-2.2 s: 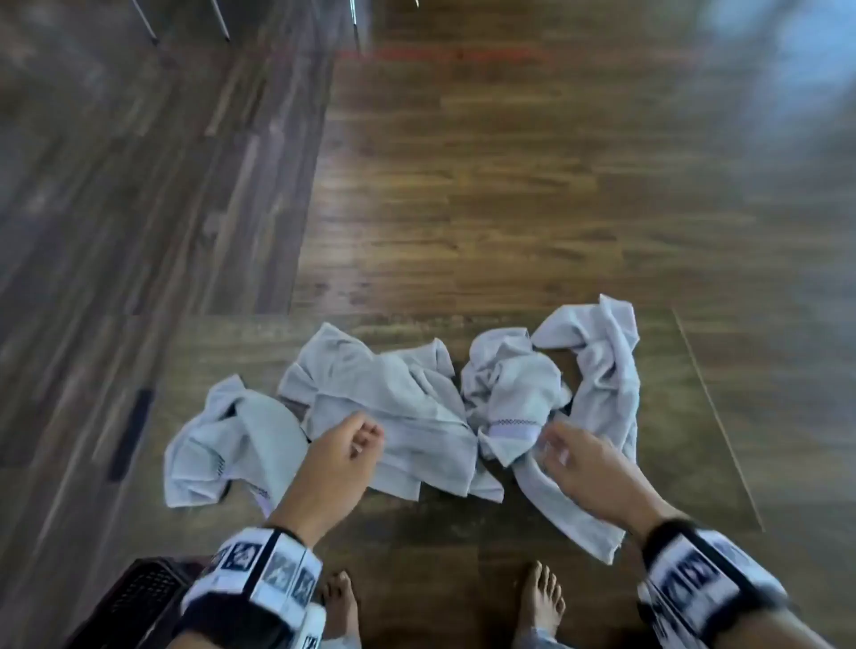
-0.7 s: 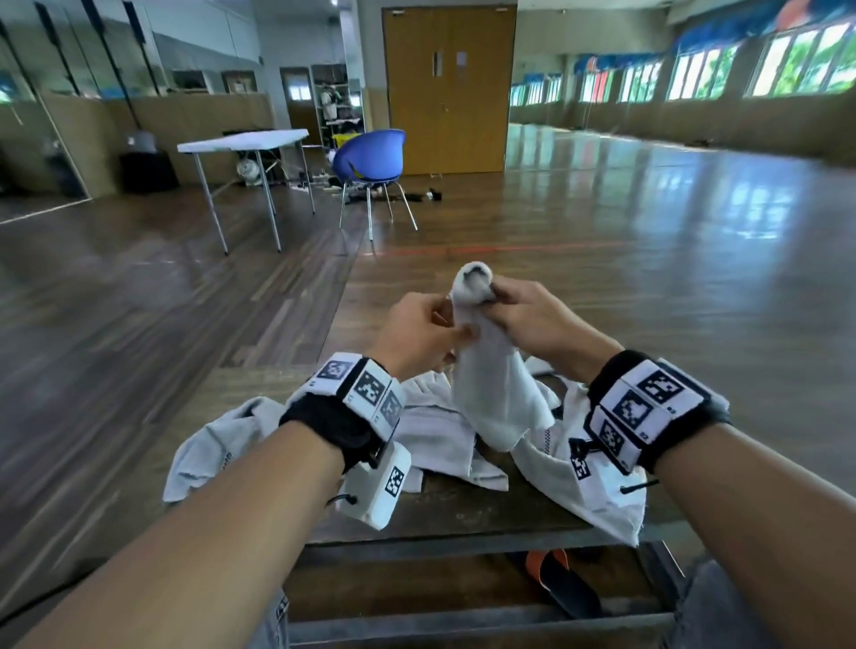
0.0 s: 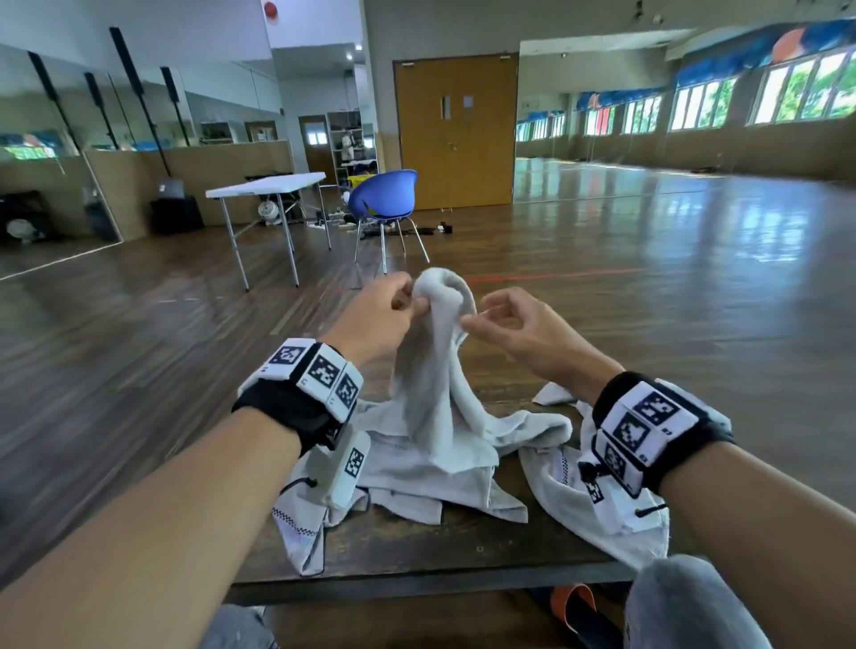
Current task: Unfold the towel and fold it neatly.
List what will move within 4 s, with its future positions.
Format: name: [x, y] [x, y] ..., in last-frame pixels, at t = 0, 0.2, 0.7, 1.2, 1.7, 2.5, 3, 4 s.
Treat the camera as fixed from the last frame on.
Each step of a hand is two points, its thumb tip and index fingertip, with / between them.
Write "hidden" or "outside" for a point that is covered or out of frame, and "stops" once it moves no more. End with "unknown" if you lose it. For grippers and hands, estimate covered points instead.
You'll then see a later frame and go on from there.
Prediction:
light grey towel with checkered stripe: [435, 375] [458, 381] [445, 388] [481, 399] [471, 338] [528, 477] [527, 481] [472, 341]
left hand: [426, 299]/[413, 312] [437, 307]/[428, 314] [436, 307]/[422, 292] [438, 330]/[430, 337] [387, 254]/[381, 268] [457, 426]/[429, 435] [507, 425]/[499, 439] [405, 309]/[414, 313]
right hand: [461, 322]/[479, 310] [440, 334]/[459, 307] [423, 332]/[442, 317] [469, 312]/[463, 322] [534, 298]/[538, 320] [588, 459]/[610, 474] [557, 436]/[563, 445] [509, 320]/[520, 323]

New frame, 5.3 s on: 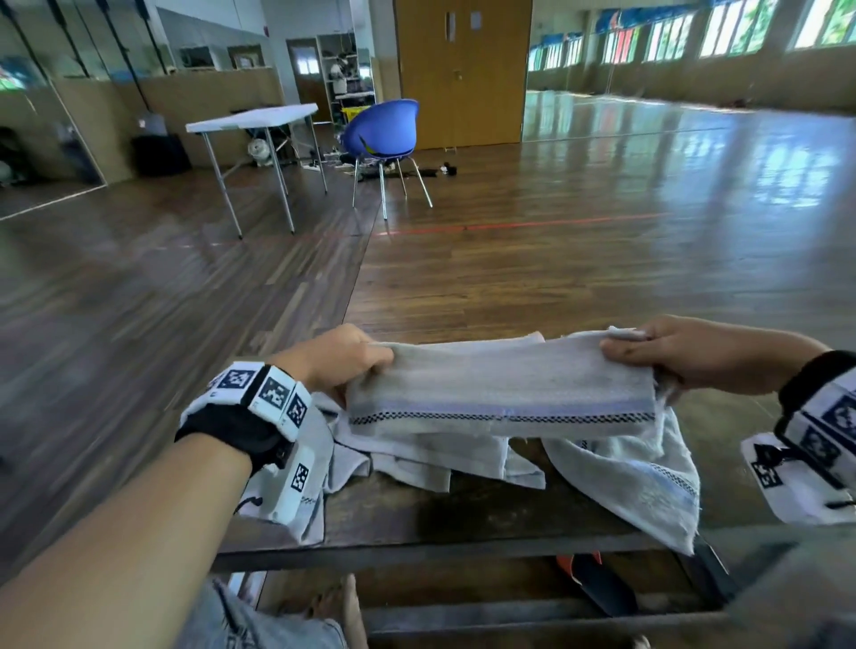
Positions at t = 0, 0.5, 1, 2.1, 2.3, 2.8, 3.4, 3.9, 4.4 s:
light grey towel with checkered stripe: [502, 388] [509, 419] [491, 418] [486, 415] [493, 423] [502, 418] [506, 413] [518, 404] [511, 412]
left hand: [384, 366]/[371, 375] [414, 366]/[399, 384] [425, 339]/[416, 345] [491, 370]/[488, 354] [508, 374]/[503, 358] [513, 375]/[504, 357] [520, 359]/[508, 347] [513, 353]/[501, 360] [515, 359]/[507, 357]
right hand: [600, 349]/[612, 391] [588, 360]/[593, 375] [548, 340]/[553, 338] [496, 373]/[504, 355] [494, 376]/[505, 355] [503, 354]/[507, 344] [521, 349]/[510, 344] [574, 331]/[584, 319] [517, 349]/[521, 336]

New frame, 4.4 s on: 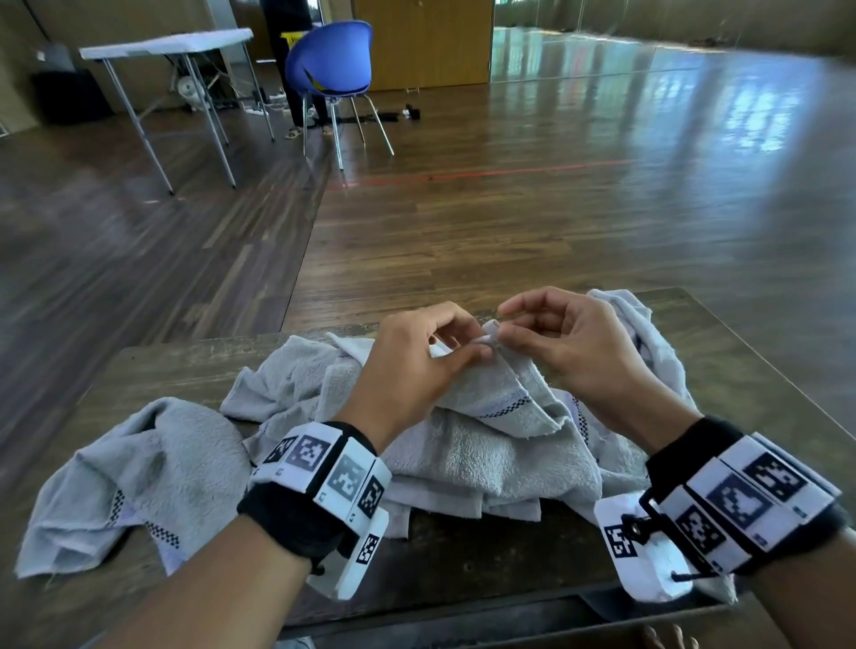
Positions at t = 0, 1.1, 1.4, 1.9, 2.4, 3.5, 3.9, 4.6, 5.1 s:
light grey towel with checkered stripe: [492, 428] [492, 427] [492, 424] [492, 423] [490, 427] [503, 445] [493, 416] [477, 421] [473, 407]
left hand: [496, 349]/[484, 346] [489, 339]/[481, 328] [486, 337]/[482, 326] [485, 336]/[478, 328] [492, 335]/[481, 336] [503, 388]/[486, 396] [458, 376]/[436, 374] [356, 371]/[363, 363] [337, 337]/[345, 316]
right hand: [498, 334]/[503, 313] [498, 337]/[492, 322] [499, 335]/[493, 322] [500, 335]/[490, 323] [488, 341]/[492, 336] [494, 380]/[493, 366] [563, 332]/[561, 321] [630, 346]/[629, 336] [623, 322]/[627, 322]

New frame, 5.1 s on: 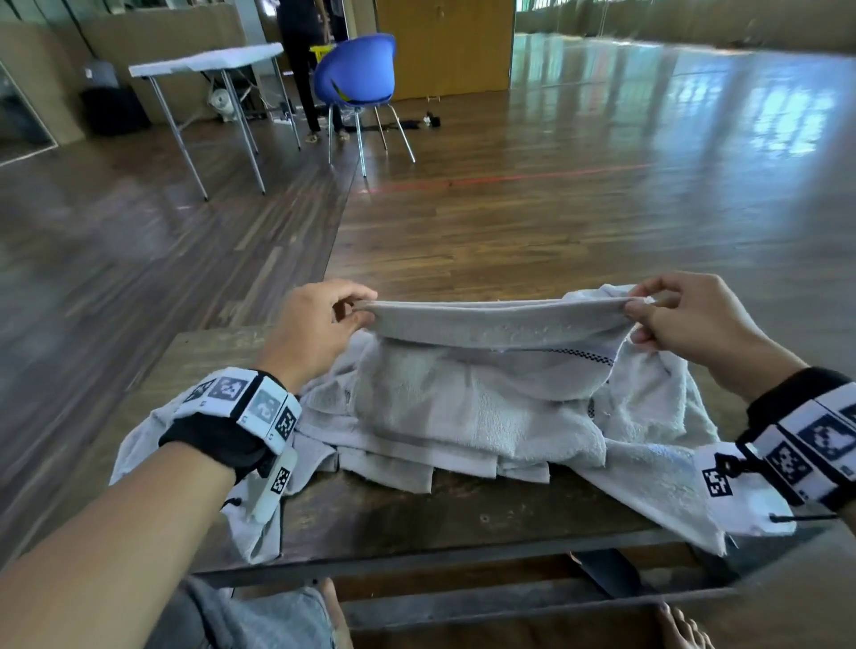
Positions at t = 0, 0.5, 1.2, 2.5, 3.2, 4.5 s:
light grey towel with checkered stripe: [488, 377] [463, 191] [474, 488] [465, 422] [470, 454] [468, 452]
left hand: [372, 314]/[379, 296] [273, 48]/[285, 71] [331, 450]/[329, 461] [327, 388]/[335, 380] [359, 505]/[342, 493] [464, 448]/[446, 391]
right hand: [624, 305]/[627, 304] [675, 79]/[687, 55] [609, 426]/[608, 432] [597, 348]/[581, 349] [628, 489]/[614, 463] [462, 433]/[448, 386]

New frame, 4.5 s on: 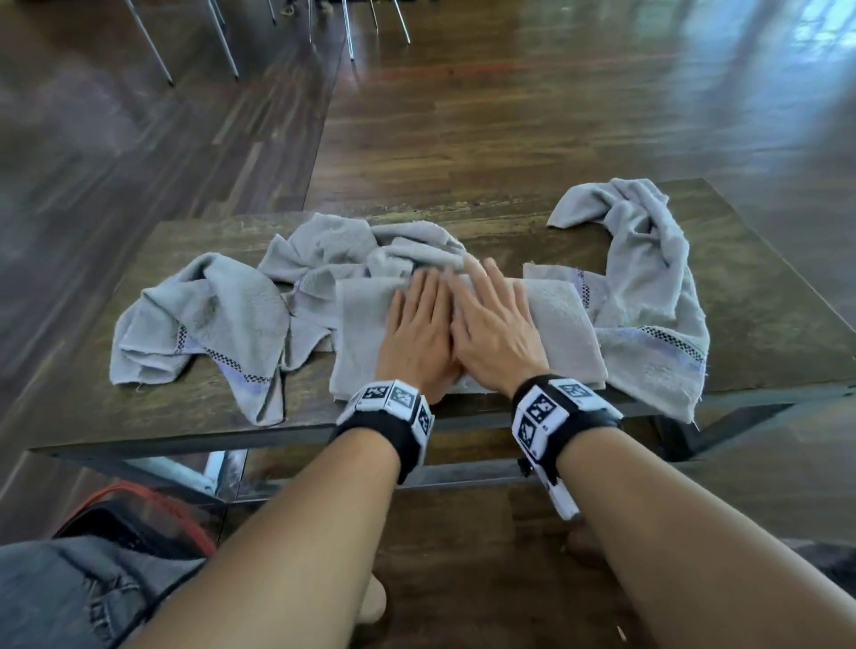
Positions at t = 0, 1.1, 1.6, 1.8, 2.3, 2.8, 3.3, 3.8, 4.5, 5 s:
light grey towel with checkered stripe: [465, 335] [462, 339] [458, 338] [452, 337] [455, 337] [464, 333] [542, 329] [540, 336] [545, 332] [548, 329]
left hand: [461, 332]/[445, 277] [399, 337]/[394, 291] [372, 341]/[357, 303] [361, 339]/[345, 314] [373, 337]/[356, 359] [399, 303]/[383, 310] [554, 330]/[554, 295] [600, 396]/[583, 317] [622, 365]/[630, 360] [555, 333]/[552, 291]
right hand: [460, 316]/[447, 271] [503, 331]/[542, 286] [517, 333]/[560, 291] [519, 316]/[554, 279] [466, 358]/[479, 300] [490, 329]/[492, 313] [574, 344]/[566, 331] [645, 329]/[616, 322] [595, 329]/[599, 344] [593, 317]/[603, 286]

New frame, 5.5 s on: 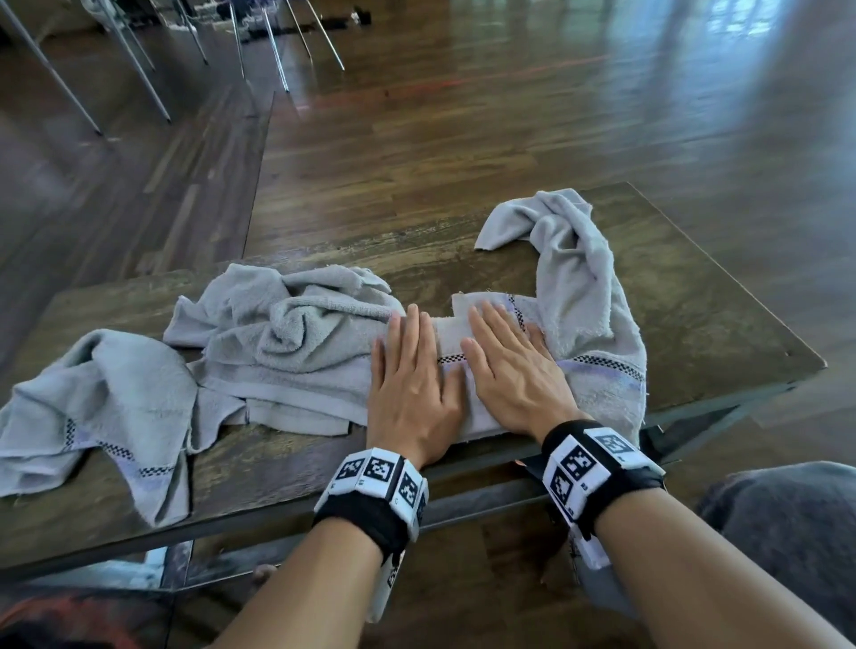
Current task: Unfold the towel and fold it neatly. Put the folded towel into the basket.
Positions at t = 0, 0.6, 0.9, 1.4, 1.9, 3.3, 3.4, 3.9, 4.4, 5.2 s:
light grey towel with checkered stripe: [452, 375] [447, 376] [451, 371] [453, 352] [4, 324] outside outside outside outside hidden
light grey towel with checkered stripe: [582, 305] [582, 305] [582, 305] [582, 305] [582, 305] hidden hidden hidden hidden [563, 298]
left hand: [455, 361]/[423, 311] [414, 381]/[388, 332] [413, 377]/[393, 346] [417, 310]/[391, 346] outside outside outside outside outside [439, 356]/[430, 377]
right hand: [466, 344]/[474, 307] [479, 345]/[498, 307] [477, 345]/[498, 308] [475, 305]/[484, 310] [14, 281]/outside outside outside outside outside [503, 352]/[520, 339]

